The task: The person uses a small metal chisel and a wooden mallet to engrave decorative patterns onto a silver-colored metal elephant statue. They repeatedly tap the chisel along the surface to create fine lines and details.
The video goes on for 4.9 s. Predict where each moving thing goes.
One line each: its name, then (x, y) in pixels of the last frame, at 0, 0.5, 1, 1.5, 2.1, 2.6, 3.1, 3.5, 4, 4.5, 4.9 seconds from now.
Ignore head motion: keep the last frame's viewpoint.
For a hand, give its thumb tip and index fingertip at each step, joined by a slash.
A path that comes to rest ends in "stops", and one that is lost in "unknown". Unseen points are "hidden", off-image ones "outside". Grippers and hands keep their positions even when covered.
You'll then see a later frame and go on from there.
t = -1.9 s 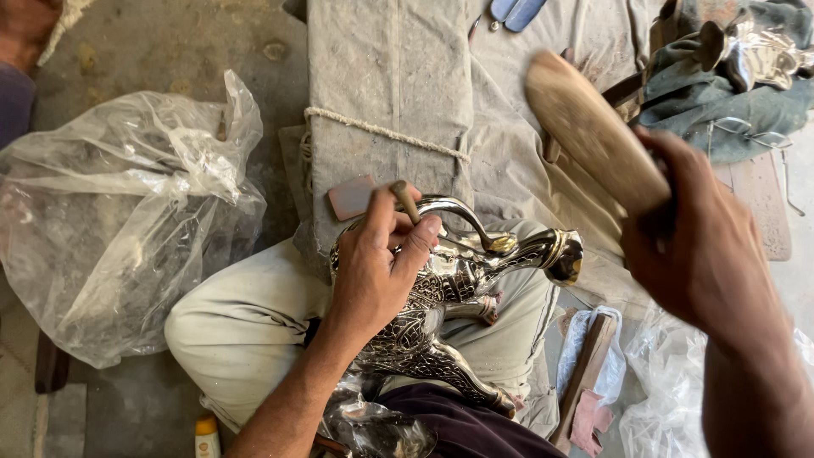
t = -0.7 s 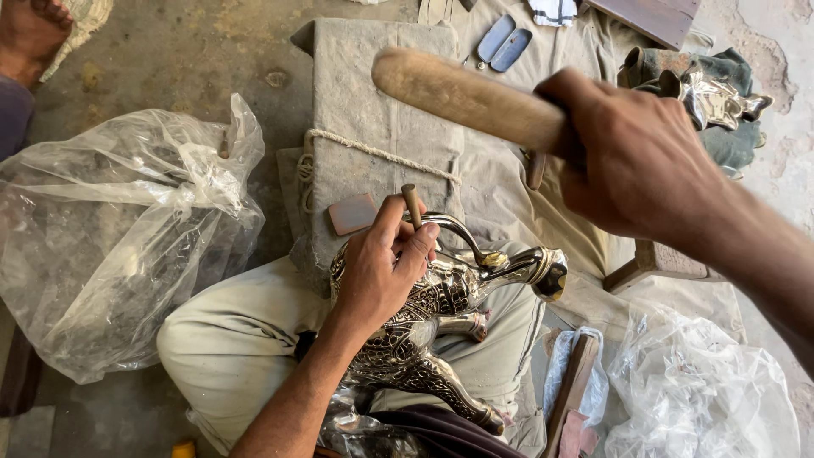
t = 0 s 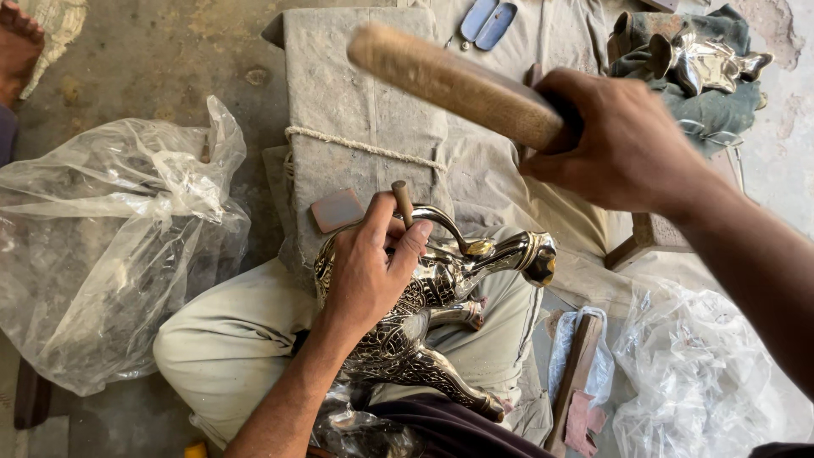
flat wooden mallet: (509, 112) (506, 101) (502, 153) (517, 163) (525, 145) (516, 158) (480, 162) (491, 193) (581, 180) (494, 147) (537, 191)
small metal chisel: (407, 212) (405, 212) (409, 211) (410, 211) (387, 199) (380, 245) (381, 242) (378, 248) (384, 248) stops
left hand: (426, 222)/(409, 218) (425, 222)/(410, 217) (425, 222)/(417, 200) (427, 225)/(420, 210) (409, 207)/(397, 199) (405, 244)/(391, 251) (401, 239)/(392, 245) (397, 246)/(388, 248) (401, 247)/(391, 250) (410, 248)/(396, 255) (408, 249)/(397, 254)
right hand: (518, 165)/(525, 109) (496, 161)/(489, 107) (541, 162)/(526, 152) (558, 169)/(535, 159) (564, 179)/(557, 148) (541, 175)/(508, 127) (507, 138)/(470, 111) (516, 192)/(496, 162) (532, 178)/(484, 130) (536, 183)/(467, 114) (547, 194)/(475, 161)

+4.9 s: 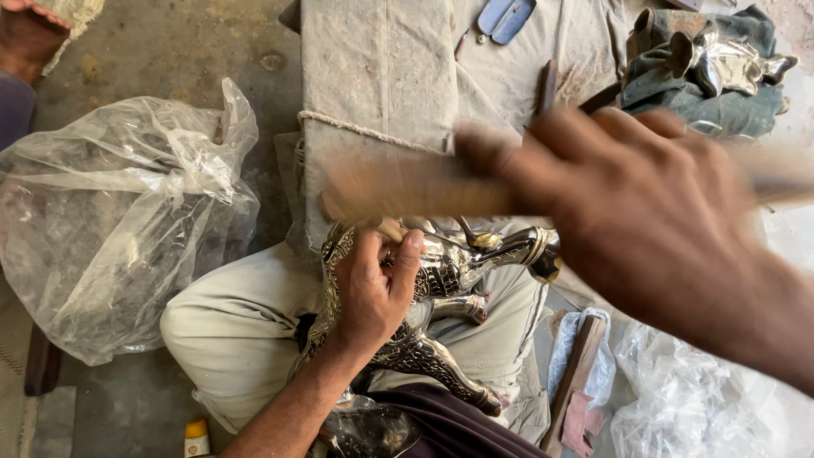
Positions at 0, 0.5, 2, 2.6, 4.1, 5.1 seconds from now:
flat wooden mallet: (547, 181) (501, 187) (535, 177) (551, 161) (576, 202) (606, 355)
small metal chisel: (396, 234) (397, 233) (411, 239) (410, 237) (405, 246) (298, 262)
left hand: (415, 237)/(404, 242) (412, 237)/(407, 238) (427, 246)/(414, 243) (427, 243)/(415, 243) (427, 249)/(415, 251) (323, 270)/(309, 250)
right hand: (557, 185)/(486, 149) (562, 177)/(516, 142) (575, 196)/(530, 129) (559, 160)/(533, 128) (581, 195)/(558, 154) (577, 363)/(600, 350)

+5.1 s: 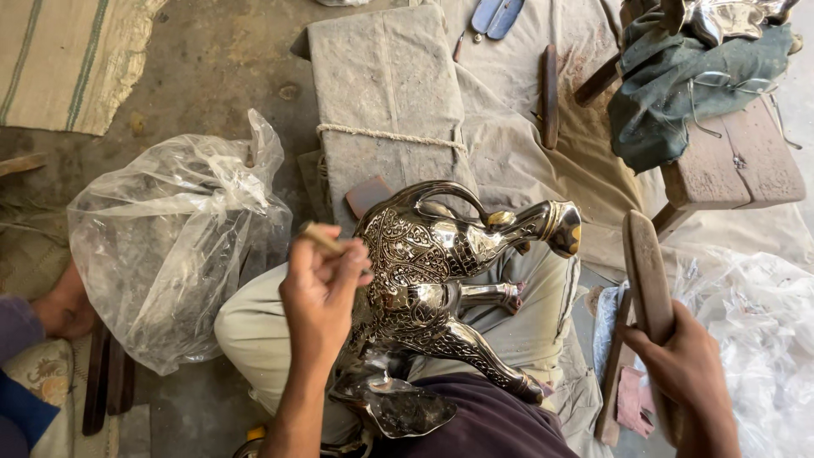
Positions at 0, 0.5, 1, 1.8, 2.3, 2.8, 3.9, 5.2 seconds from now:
flat wooden mallet: (655, 318) (651, 246) (629, 259) (621, 265) (618, 266) (613, 255) (589, 277) (633, 248)
small metal chisel: (334, 248) (466, 168) (490, 191) (488, 198) (488, 199) (489, 197) (488, 203) (485, 203)
left hand: (357, 252)/(343, 237) (468, 201)/(464, 182) (481, 222)/(490, 188) (478, 224)/(489, 195) (477, 224)/(489, 198) stops
right hand: (624, 330)/(649, 315) (616, 286)/(641, 248) (601, 288)/(623, 262) (614, 294)/(635, 267) (604, 299)/(623, 268) (584, 301)/(622, 254) (594, 299)/(614, 257) (606, 292)/(625, 253)

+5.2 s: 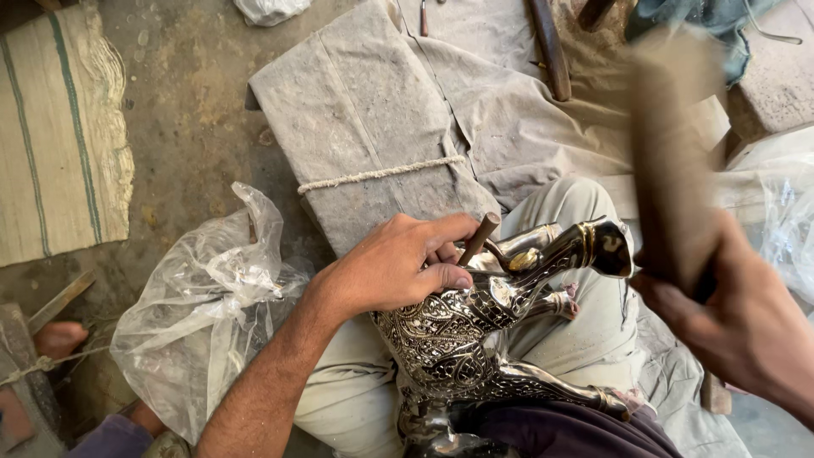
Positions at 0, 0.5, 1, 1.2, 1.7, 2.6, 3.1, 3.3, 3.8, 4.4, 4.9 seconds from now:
flat wooden mallet: (680, 223) (635, 258) (678, 202) (602, 202) (623, 210) (593, 127) (626, 124) (683, 178) (709, 236) (699, 278) (749, 283)
small metal chisel: (474, 244) (472, 248) (464, 241) (441, 239) (364, 363) (395, 392) (412, 351) (420, 295) (498, 286) (498, 291) (499, 296)
engraved silver elephant statue: (445, 343) (445, 343) (445, 343) (445, 343) (450, 342) (450, 316) stops
left hand: (468, 282)/(480, 237) (466, 284)/(480, 234) (473, 280)/(465, 246) (455, 276)/(442, 248) (391, 370)/(374, 352) (414, 401)/(402, 379) (435, 367)/(415, 339) (440, 311)/(420, 288) (480, 282)/(494, 280) (470, 277)/(498, 283) (477, 278)/(501, 295)
right hand: (658, 287)/(672, 231) (659, 290)/(666, 233) (660, 258)/(671, 197) (630, 233)/(618, 197) (580, 250)/(622, 207) (537, 163)/(577, 121) (576, 165)/(612, 125) (619, 226)/(652, 189) (709, 249)/(724, 229) (660, 251)/(667, 255) (652, 270)/(664, 264)

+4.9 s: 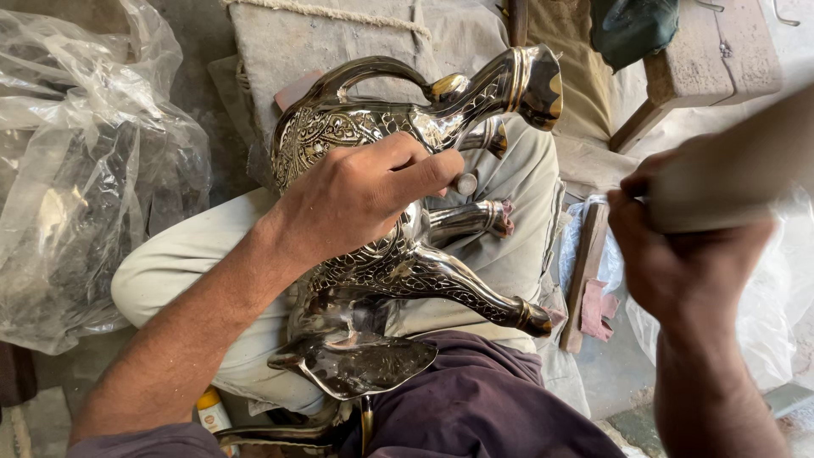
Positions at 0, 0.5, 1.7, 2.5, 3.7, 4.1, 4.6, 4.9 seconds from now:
flat wooden mallet: (719, 184) (665, 191) (751, 131) (645, 136) (616, 199) (664, 165) (677, 120) (684, 113)
small metal chisel: (454, 182) (466, 183) (435, 157) (438, 162) (422, 148) (431, 145) (440, 148) (443, 148)
left hand: (424, 173)/(469, 156) (424, 169)/(480, 162) (436, 179)/(445, 133) (442, 185)/(450, 144) (443, 172)/(440, 135) (441, 180)/(444, 125) (438, 177)/(446, 131) (435, 178)/(448, 135)
right hand: (618, 180)/(637, 166) (617, 193)/(643, 174) (619, 179)/(665, 146) (627, 154)/(647, 120) (619, 223)/(645, 167) (648, 219)/(693, 91) (659, 171)/(699, 92) (647, 169)/(657, 106)

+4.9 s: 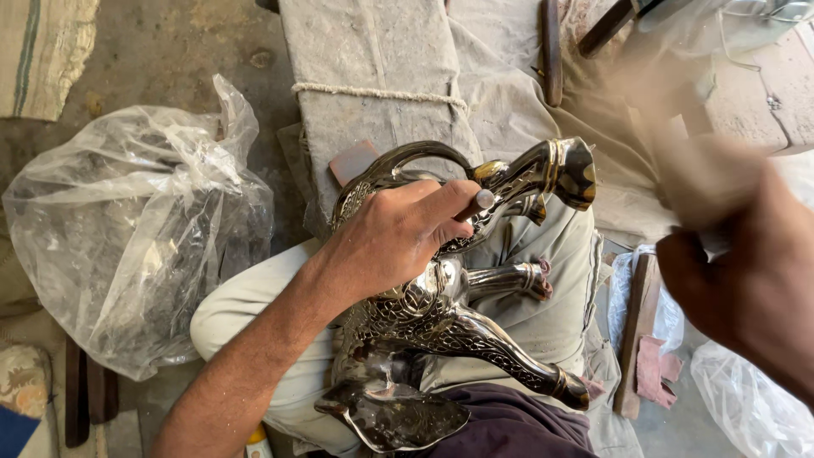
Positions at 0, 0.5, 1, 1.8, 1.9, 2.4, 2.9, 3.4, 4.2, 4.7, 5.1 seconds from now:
flat wooden mallet: (706, 178) (668, 201) (725, 171) (627, 168) (689, 130) (645, 179) (638, 207) (670, 171) (649, 187) (675, 157) (647, 187)
small metal chisel: (474, 206) (480, 209) (423, 172) (447, 199) (447, 191) (445, 189) (448, 199) (445, 206) (449, 216) stops
left hand: (467, 232)/(479, 196) (474, 232)/(488, 187) (445, 197)/(430, 162) (462, 214)/(449, 172) (462, 213)/(448, 172) (460, 212)/(449, 170) (462, 217)/(452, 179) (462, 224)/(454, 195) (466, 226)/(458, 195) stops
right hand: (673, 228)/(678, 171) (682, 231)/(685, 174) (721, 215)/(722, 152) (678, 178)/(674, 101) (674, 183)/(695, 113) (681, 212)/(678, 135) (667, 222)/(665, 154) (685, 201)/(702, 132) (635, 182)/(650, 143) (635, 189)/(663, 149) (653, 204)/(659, 175)

